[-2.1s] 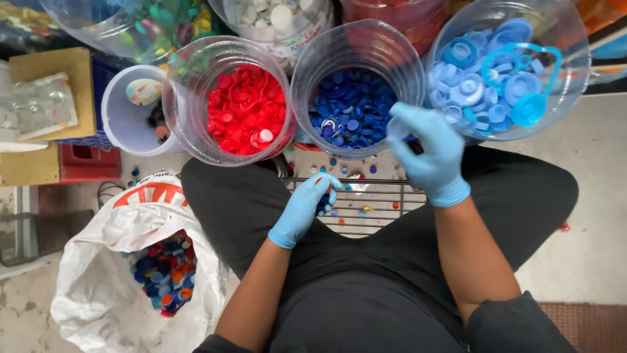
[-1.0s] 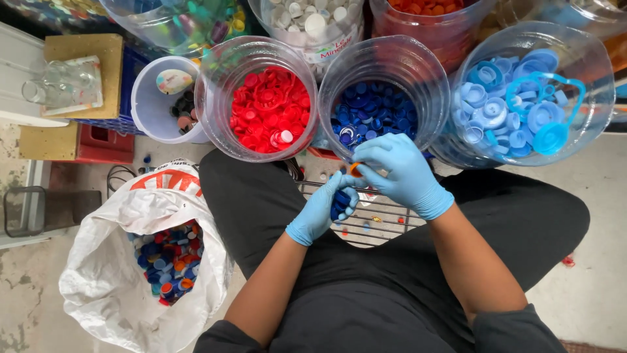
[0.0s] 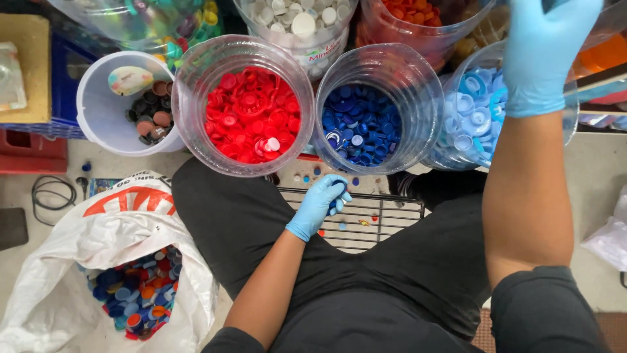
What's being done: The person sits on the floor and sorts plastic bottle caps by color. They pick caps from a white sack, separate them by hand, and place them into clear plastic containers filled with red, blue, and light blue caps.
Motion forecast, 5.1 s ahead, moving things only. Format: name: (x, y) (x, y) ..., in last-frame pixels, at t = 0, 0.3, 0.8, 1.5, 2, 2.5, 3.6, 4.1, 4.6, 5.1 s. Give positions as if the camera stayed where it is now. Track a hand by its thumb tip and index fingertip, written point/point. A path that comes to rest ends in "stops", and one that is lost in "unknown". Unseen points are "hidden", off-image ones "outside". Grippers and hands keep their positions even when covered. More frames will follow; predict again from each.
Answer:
handful of bottle caps: (336, 199) (336, 194) (342, 209) (353, 202) (357, 200) (354, 190) hidden hidden hidden hidden
dark blue bottle cap: hidden hidden (344, 201) (371, 172) (393, 149) hidden hidden hidden hidden hidden
left hand: (343, 187)/(346, 183) (343, 186)/(341, 185) (341, 175)/(355, 172) (362, 172)/(351, 145) (351, 162)/(354, 141) (340, 154)/(346, 129) (195, 248)/(185, 243) unknown
right hand: (462, 35)/(463, 11) (368, 173)/(356, 146) (384, 155)/(396, 128) (364, 192)/(360, 169) (383, 161)/(391, 136) (351, 203)/(352, 176) (351, 240)/(338, 231) (337, 232)/(327, 224) stops

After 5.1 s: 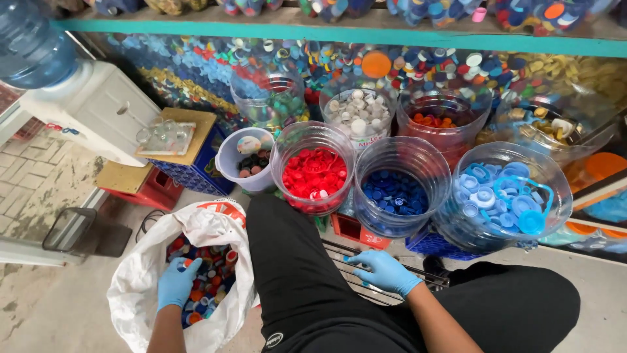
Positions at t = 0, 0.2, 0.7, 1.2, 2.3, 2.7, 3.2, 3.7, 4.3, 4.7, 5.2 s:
handful of mixed bottle caps: (183, 266) (175, 265) (169, 268) (202, 214) (430, 95) (404, 124) (384, 169) (384, 176) (377, 182) stops
orange bottle cap: (187, 263) (179, 262) (177, 260) (211, 208) hidden hidden hidden hidden hidden hidden hidden
white bottle cap: hidden hidden hidden hidden (410, 106) (385, 140) (376, 187) (394, 191) (399, 196) (393, 174) (393, 174)
left hand: (199, 259)/(193, 269) (192, 260)/(184, 267) (191, 262)/(176, 254) (226, 212)/(213, 201) (437, 103)/(443, 96) (418, 136)/(426, 126) (400, 177)/(404, 156) (399, 184)/(405, 164) (390, 187)/(394, 172) stops
right hand: (354, 270)/(345, 261) (355, 272)/(348, 262) (360, 276)/(351, 266) (353, 277)/(346, 265) (353, 275)/(352, 265) (358, 267)/(348, 258) (400, 177)/(401, 158) (415, 172)/(417, 164) (416, 171)/(425, 153) (398, 188)/(395, 172) (400, 187)/(398, 174)

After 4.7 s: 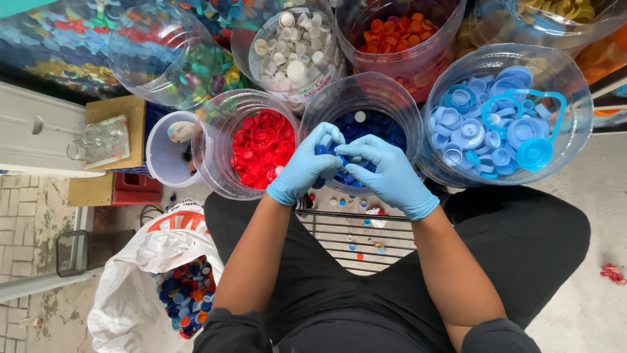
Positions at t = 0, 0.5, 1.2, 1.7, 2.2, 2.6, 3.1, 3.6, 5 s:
handful of mixed bottle caps: (325, 157) (325, 157) (317, 164) (306, 169) (302, 181) (298, 182) (310, 189) (310, 189) (280, 205)
white bottle cap: (360, 116) (360, 116) (360, 116) (360, 116) (360, 116) (360, 116) hidden hidden (256, 1)
dark blue bottle cap: (343, 158) (346, 158) (395, 129) (387, 127) (355, 102) (326, 125) hidden hidden hidden
light blue bottle cap: hidden hidden (334, 156) (322, 161) (317, 173) (311, 175) (324, 189) (324, 188) (293, 197)
light blue bottle cap: hidden hidden (317, 166) (306, 170) (302, 182) (299, 185) hidden hidden (280, 207)
left hand: (345, 161)/(342, 140) (341, 161)/(337, 141) (329, 151)/(322, 137) (315, 155)/(308, 141) (309, 167)/(302, 154) (304, 172)/(299, 158) (320, 186)/(316, 173) (322, 185)/(316, 172) (285, 195)/(279, 185)
right hand: (348, 165)/(339, 146) (352, 160)/(344, 145) (394, 131)/(393, 114) (386, 130)/(388, 112) (349, 112)/(353, 86) (332, 134)/(319, 114) (380, 111)/(380, 116) (362, 120)/(364, 125) outside/(275, 1)

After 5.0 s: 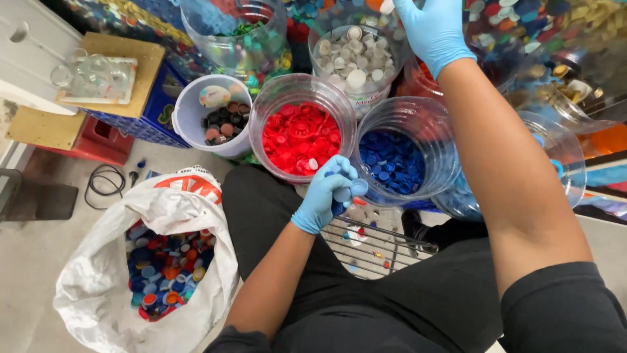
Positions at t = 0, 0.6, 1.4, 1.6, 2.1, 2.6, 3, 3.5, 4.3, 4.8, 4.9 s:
handful of mixed bottle caps: (342, 192) (362, 185) (387, 190) (389, 192) (392, 189) (394, 189) (405, 194) (403, 191) stops
light blue bottle cap: (359, 187) (380, 165) (608, 114) (605, 114) hidden hidden hidden hidden hidden hidden hidden
light blue bottle cap: (342, 194) (361, 183) (389, 183) (392, 184) (395, 181) (399, 182) (410, 186) (447, 171) hidden hidden hidden
dark blue bottle cap: hidden hidden (381, 201) (383, 202) (385, 200) (390, 201) (399, 206) (398, 203) (393, 208) stops
left hand: (350, 184)/(347, 173) (373, 171)/(367, 161) (396, 170)/(393, 166) (399, 169)/(395, 167) (400, 157)/(401, 166) (403, 149)/(408, 163) (410, 154)/(414, 170) (413, 161)/(414, 169) (408, 164)/(415, 171) (407, 159)/(416, 159) (409, 159)/(416, 159)
right hand: outside/(412, 12) (385, 177)/(379, 151) (605, 118)/(625, 91) (604, 115)/(621, 91) (562, 126)/(570, 98) (399, 188)/(397, 162) (404, 194)/(405, 157) (446, 170)/(442, 150) (568, 129)/(586, 95) (401, 180)/(402, 142) (411, 172)/(405, 145)

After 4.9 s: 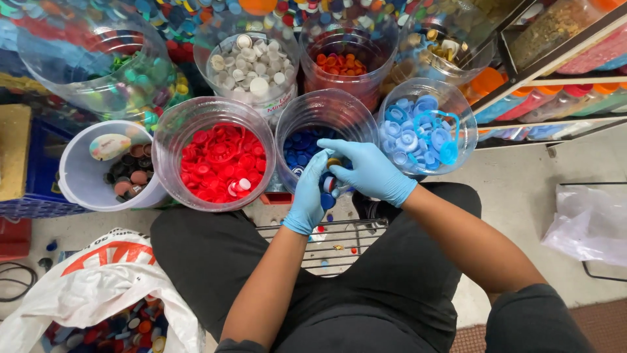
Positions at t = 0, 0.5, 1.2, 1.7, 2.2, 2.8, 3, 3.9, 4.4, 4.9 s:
handful of mixed bottle caps: (329, 186) (328, 190) (323, 186) (321, 197) (321, 195) (313, 187) (313, 188) (319, 188) stops
gold bottle cap: (334, 163) (480, 11) hidden hidden hidden hidden hidden hidden hidden hidden
dark blue bottle cap: (327, 201) (327, 201) (323, 198) (319, 210) (321, 209) (319, 197) (320, 197) (360, 128) (351, 129) hidden
orange and white bottle cap: (329, 184) (330, 184) (326, 181) (325, 192) (323, 191) (316, 181) (314, 180) (319, 182) stops
left hand: (328, 153)/(335, 151) (325, 156)/(337, 153) (317, 151)/(333, 148) (313, 160)/(331, 163) (312, 160)/(334, 161) (296, 158)/(318, 159) (296, 160)/(317, 162) (302, 164)/(320, 169) (321, 170)/(321, 171) (310, 166)/(322, 166)
right hand: (332, 165)/(318, 142) (480, 7)/(473, 4) (382, 94)/(369, 84) (321, 168)/(308, 159) (448, 66)/(451, 47) (346, 194)/(336, 176) (325, 207)/(318, 185) (361, 130)/(352, 118) (362, 126)/(356, 93) (329, 199)/(325, 192)

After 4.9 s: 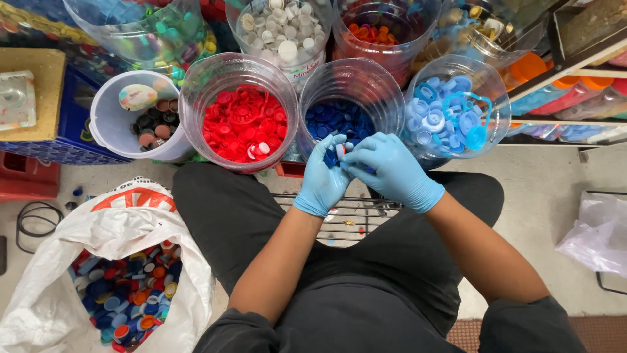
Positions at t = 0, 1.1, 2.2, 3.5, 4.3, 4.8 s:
handful of mixed bottle caps: (339, 158) (356, 170) (357, 172) (361, 165) (325, 173) (324, 162)
orange and white bottle cap: (341, 152) (361, 154) hidden (366, 155) hidden hidden
left hand: (334, 135)/(345, 136) (356, 153)/(363, 154) (363, 155)/(366, 152) (362, 152)/(370, 152) (328, 151)/(338, 151) (317, 154)/(333, 144)
right hand: (349, 168)/(346, 160) (358, 156)/(347, 141) (360, 163)/(358, 141) (456, 101)/(469, 67) (405, 19)/(405, 1) unknown

